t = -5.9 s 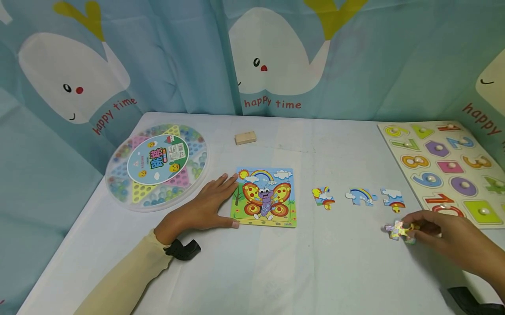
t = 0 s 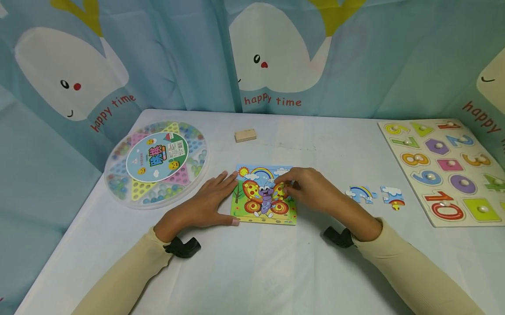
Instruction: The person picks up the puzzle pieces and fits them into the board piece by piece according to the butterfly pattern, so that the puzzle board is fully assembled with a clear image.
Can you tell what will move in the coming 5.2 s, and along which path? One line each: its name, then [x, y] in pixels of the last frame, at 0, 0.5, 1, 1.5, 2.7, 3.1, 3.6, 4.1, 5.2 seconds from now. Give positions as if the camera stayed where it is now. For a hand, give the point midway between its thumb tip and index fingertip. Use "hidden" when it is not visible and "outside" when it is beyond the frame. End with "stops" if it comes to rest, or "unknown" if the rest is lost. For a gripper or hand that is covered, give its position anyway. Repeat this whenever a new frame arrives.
right hand: [290, 187] [288, 189] [288, 191] [290, 193] [288, 192] [288, 192] [296, 191] [308, 189] [333, 191]

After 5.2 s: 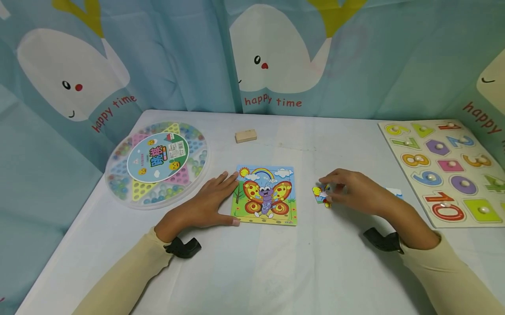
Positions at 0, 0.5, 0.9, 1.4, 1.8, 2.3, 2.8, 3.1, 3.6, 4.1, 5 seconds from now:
sun puzzle piece: [322, 194] [322, 194] [323, 194] [323, 194] [325, 193] [326, 194] [321, 188] [312, 182] [297, 178] [281, 177] [253, 176]
right hand: [333, 191] [337, 191] [335, 192] [335, 194] [337, 193] [337, 189] [333, 183] [325, 176] [310, 172] [293, 171] [264, 170]

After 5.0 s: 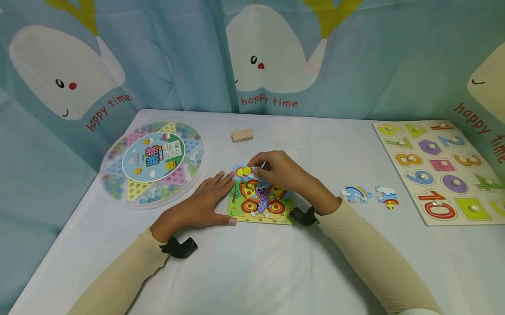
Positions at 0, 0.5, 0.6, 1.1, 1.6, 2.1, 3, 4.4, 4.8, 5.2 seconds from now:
right hand: [261, 170] [252, 166] [253, 167] [252, 169] [253, 172] [254, 170] [279, 167] [339, 179] [358, 184] [370, 189]

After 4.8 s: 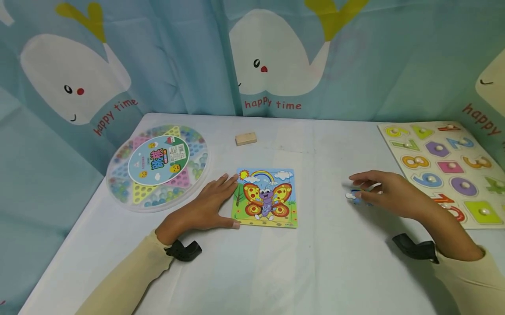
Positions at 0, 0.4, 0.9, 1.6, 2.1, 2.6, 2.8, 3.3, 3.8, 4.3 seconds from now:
blue rainbow puzzle piece: [356, 197] [356, 197] [360, 197] [358, 197] [360, 198] [354, 193] [349, 189] [333, 183] [324, 180] [310, 179]
right hand: [363, 187] [376, 192] [373, 194] [369, 197] [373, 195] [368, 190] [362, 187] [347, 180] [337, 177] [323, 175]

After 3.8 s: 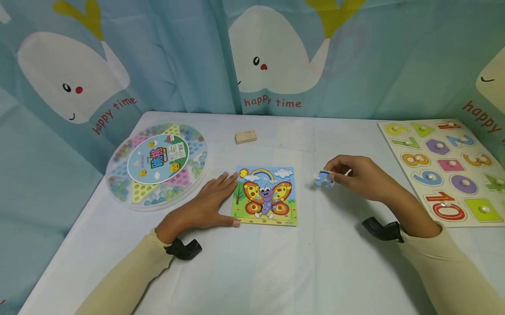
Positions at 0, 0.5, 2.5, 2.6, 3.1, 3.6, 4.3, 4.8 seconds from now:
blue rainbow puzzle piece: [324, 178] [310, 176] [266, 177] [265, 177] stops
right hand: [337, 175] [323, 173] [275, 171] stops

